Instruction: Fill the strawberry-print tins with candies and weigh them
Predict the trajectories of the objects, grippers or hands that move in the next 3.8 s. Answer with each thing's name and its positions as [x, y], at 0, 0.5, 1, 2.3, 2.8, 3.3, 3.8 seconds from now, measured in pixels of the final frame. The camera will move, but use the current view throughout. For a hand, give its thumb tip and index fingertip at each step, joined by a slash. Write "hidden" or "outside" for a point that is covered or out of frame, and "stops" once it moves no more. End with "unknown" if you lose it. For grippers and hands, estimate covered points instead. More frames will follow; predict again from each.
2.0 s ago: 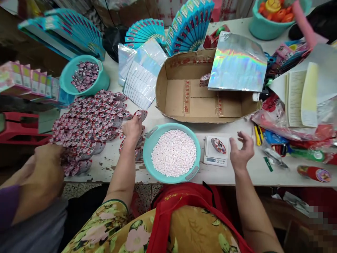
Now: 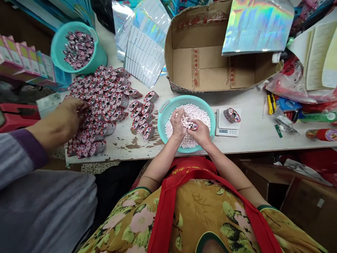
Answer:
strawberry-print candy pack: [232, 115] [232, 115] [232, 115] [232, 115] [232, 115] [233, 117] [138, 107]
strawberry-print candy pack: [191, 126] [189, 126] [192, 125] [203, 127] [214, 144] [248, 142] [234, 115]
left hand: [183, 107]/[182, 114] [182, 105]/[182, 114] [185, 104]/[185, 114] [180, 103]/[182, 110] [189, 113]/[185, 118] [230, 121]/[232, 121] [145, 113]/[143, 114]
right hand: [188, 129]/[187, 122] [186, 129]/[187, 122] [188, 128]/[189, 122] [196, 131]/[199, 122] [208, 148]/[209, 139] [243, 142]/[248, 139] [232, 116]/[239, 113]

